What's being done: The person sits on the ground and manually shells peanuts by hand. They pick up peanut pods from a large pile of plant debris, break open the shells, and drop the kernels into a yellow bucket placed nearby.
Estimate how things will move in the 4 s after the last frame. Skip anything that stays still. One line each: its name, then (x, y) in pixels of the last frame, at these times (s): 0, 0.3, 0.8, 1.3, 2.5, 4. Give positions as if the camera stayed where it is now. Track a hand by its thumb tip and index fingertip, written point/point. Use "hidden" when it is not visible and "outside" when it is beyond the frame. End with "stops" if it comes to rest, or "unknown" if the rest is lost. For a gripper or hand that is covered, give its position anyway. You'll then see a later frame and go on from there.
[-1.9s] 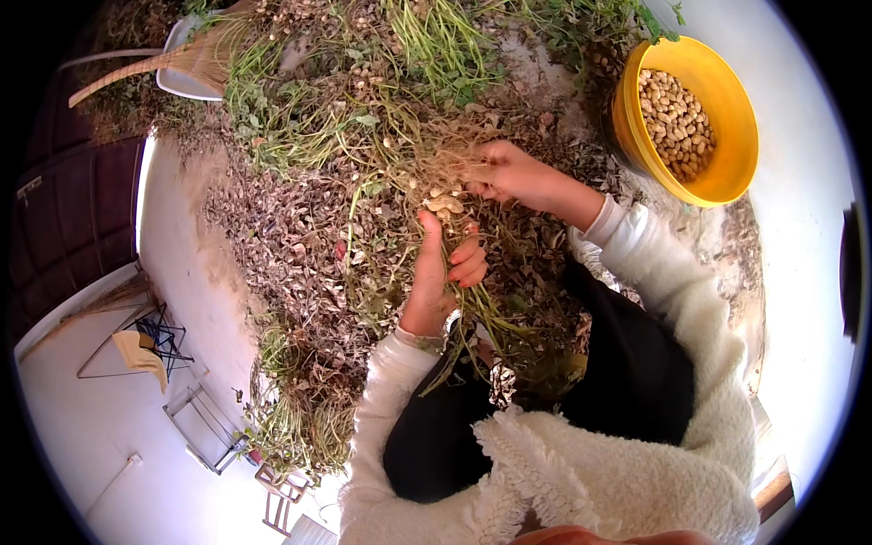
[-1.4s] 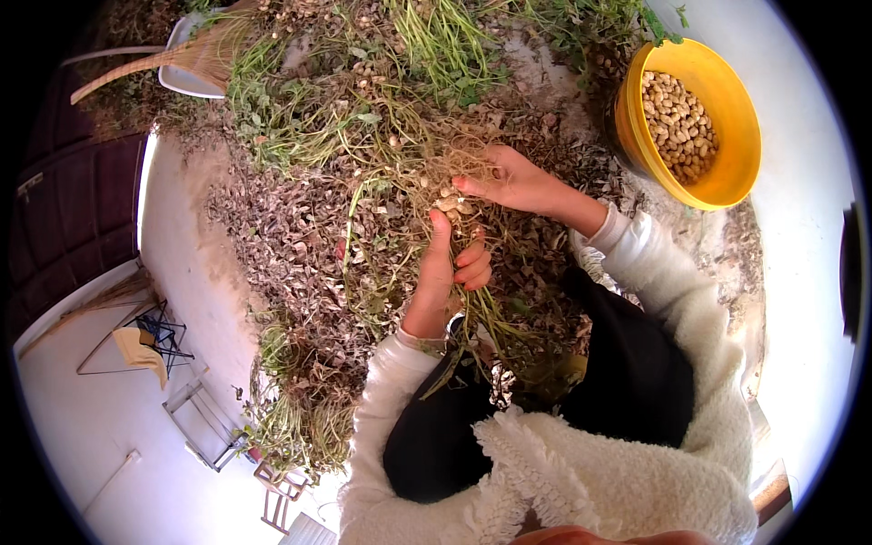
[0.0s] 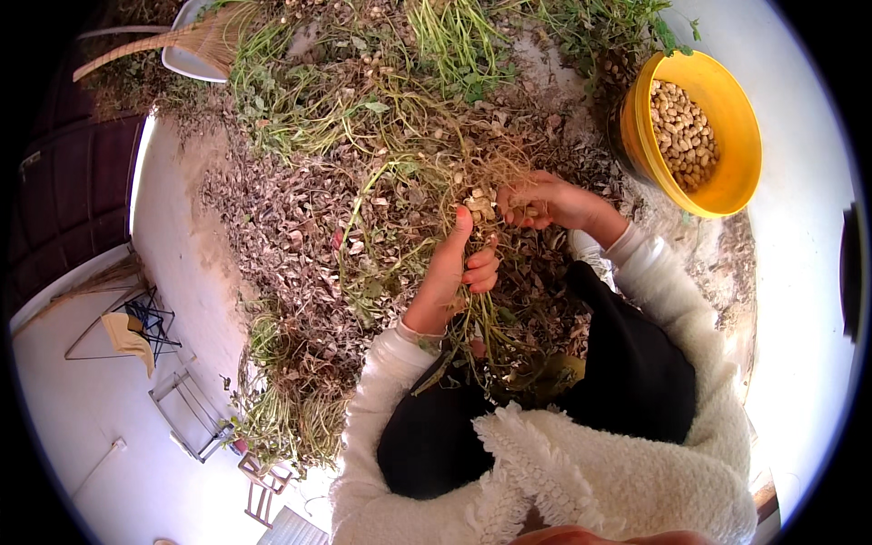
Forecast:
left hand: (453, 206)/(495, 244) (451, 204)/(494, 244) (445, 208)/(490, 242) (426, 202)/(487, 229) (456, 207)/(479, 236) (444, 201)/(482, 235)
right hand: (509, 194)/(504, 208) (489, 185)/(494, 200) (532, 149)/(524, 157) (676, 111)/(685, 92) (575, 121)/(571, 138) (474, 204)/(501, 213)

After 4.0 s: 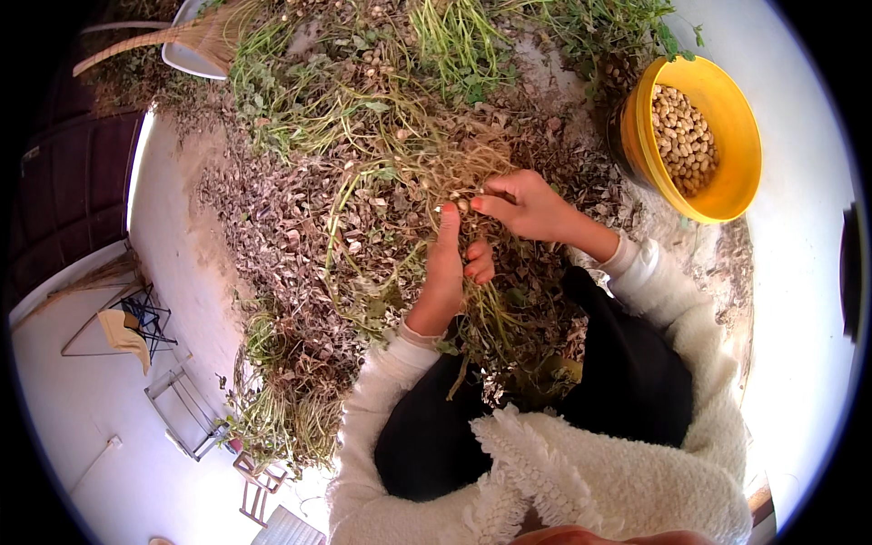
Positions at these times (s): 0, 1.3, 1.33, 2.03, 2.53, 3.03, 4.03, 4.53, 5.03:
uprooted peanut plant with fibrous roots: (466, 248) (310, 280) (278, 294) (206, 456) (241, 484) (241, 484) hidden hidden hidden
leafy peanut plant with pod clusters: (338, 109) (338, 109) (338, 109) (338, 109) (338, 109) (338, 109) (337, 141) (401, 224) (401, 214)
left hand: (443, 202)/(480, 237) (233, 261)/(312, 223) (201, 280)/(275, 233) (193, 444)/(194, 452) (267, 417)/(237, 409) (286, 434)/(275, 405) (359, 156)/(360, 160) (449, 290)/(443, 272) (464, 249)/(449, 211)
right hand: (473, 206)/(500, 215) (705, 124)/(701, 122) (707, 124)/(706, 119) (679, 132)/(679, 128) (694, 134)/(690, 128) (672, 143)/(673, 148) (647, 156)/(642, 147) (522, 210)/(517, 207) (527, 224)/(520, 221)

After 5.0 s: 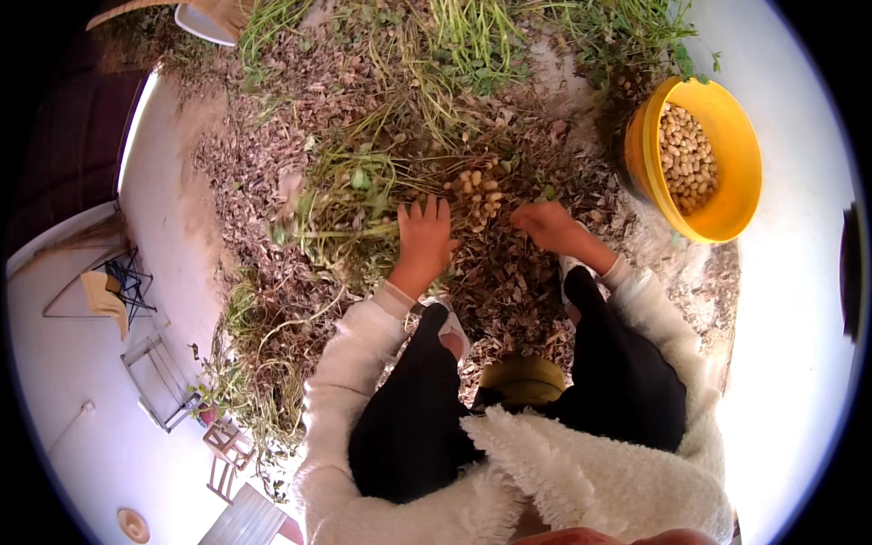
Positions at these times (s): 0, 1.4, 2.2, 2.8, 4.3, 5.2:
leafy peanut plant with pod clusters: (398, 198) (408, 213) (412, 212) stops
left hand: (456, 239)/(446, 200) (471, 242)/(467, 233) (483, 243)/(487, 234) (483, 249)/(485, 240) (473, 263)/(463, 228) (478, 260)/(475, 234)
right hand: (522, 221)/(515, 218) (492, 222)/(484, 212) (495, 231)/(487, 222) (485, 240)/(498, 236) (479, 253)/(482, 240) (485, 254)/(483, 243)

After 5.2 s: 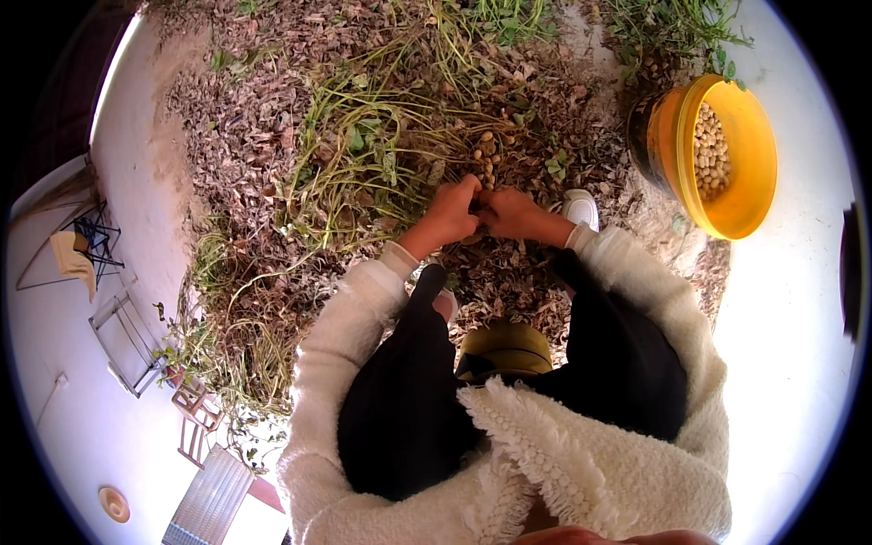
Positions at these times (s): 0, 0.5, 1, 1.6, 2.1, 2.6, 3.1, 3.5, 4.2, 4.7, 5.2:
left hand: (476, 218)/(475, 190) (496, 190)/(496, 188) (498, 189)/(493, 191) (488, 187)/(486, 192) (474, 200)/(491, 191) (482, 216)/(492, 196) (485, 216)/(495, 206) (487, 213)/(497, 204) (479, 215)/(478, 183) (474, 203)/(484, 183) (475, 210)/(493, 195)
right hand: (484, 212)/(483, 200) (500, 173)/(501, 180) (506, 171)/(507, 174) (621, 115)/(613, 114) (591, 150)/(577, 135) (512, 190)/(501, 187) (518, 182)/(510, 173) (523, 173)/(513, 175) (508, 189)/(507, 196) (524, 192)/(524, 195) (691, 136)/(679, 134)

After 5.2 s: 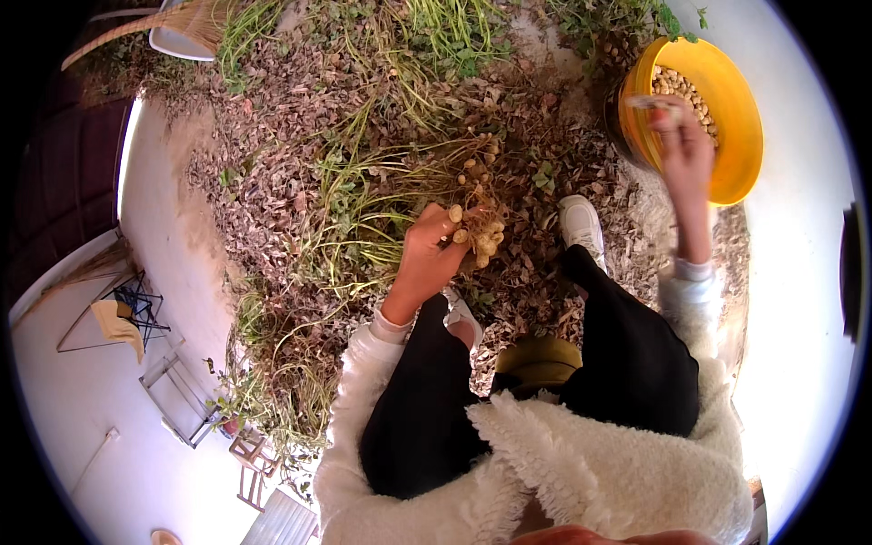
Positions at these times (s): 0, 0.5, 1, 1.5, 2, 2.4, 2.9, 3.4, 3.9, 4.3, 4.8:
leafy peanut plant with pod clusters: (402, 207) (409, 205) (405, 214) (408, 218) (403, 217) (406, 219) (410, 221) (407, 212) (399, 210) (400, 197) (400, 187)
left hand: (463, 240)/(475, 223) (469, 231)/(479, 204) (483, 228)/(491, 214) (489, 240)/(490, 231) (476, 230)/(484, 222) (478, 228)/(482, 224) (487, 229)/(486, 228) (478, 202)/(479, 207) (469, 206)/(470, 200) (467, 199)/(462, 195) (454, 186)/(452, 183)
right hand: (648, 113)/(637, 115) (588, 148)/(584, 147) (504, 194)/(486, 174) (504, 226)/(496, 227) (503, 215)/(494, 209) (504, 171)/(512, 163) (490, 197)/(492, 202) (483, 227)/(511, 210) (610, 128)/(607, 141) (564, 156)/(559, 145) (468, 196)/(478, 179)

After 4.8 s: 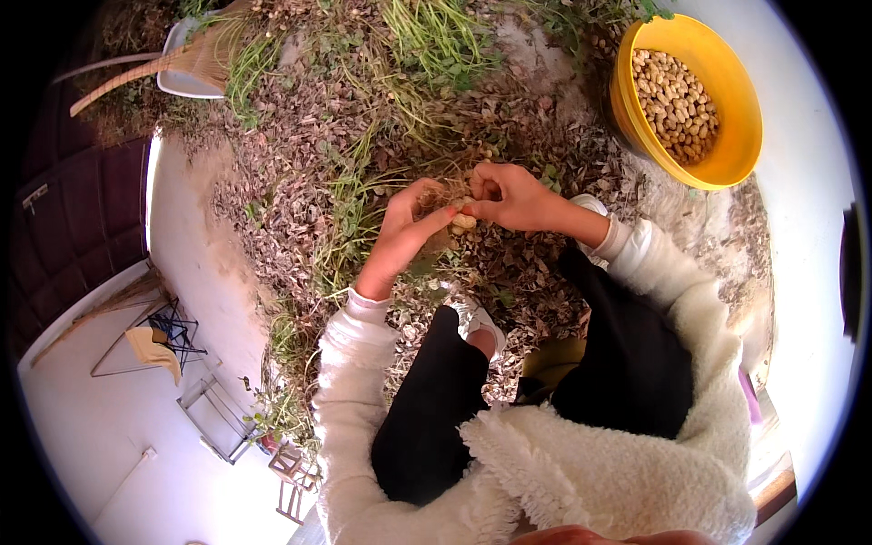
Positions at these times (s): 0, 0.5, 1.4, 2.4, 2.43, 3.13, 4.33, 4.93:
left hand: (450, 201)/(450, 198) (451, 198)/(453, 194) (452, 197)/(457, 197) (462, 196)/(462, 195) (462, 197)/(463, 195) (449, 188)/(453, 184) (446, 185)/(449, 177) (455, 177)/(460, 180)
right hand: (468, 209)/(476, 192) (475, 197)/(488, 214) (455, 210)/(479, 201) (475, 180)/(492, 210) (474, 183)/(491, 212) (484, 180)/(489, 193) (556, 137)/(557, 141) (466, 220)/(477, 195)

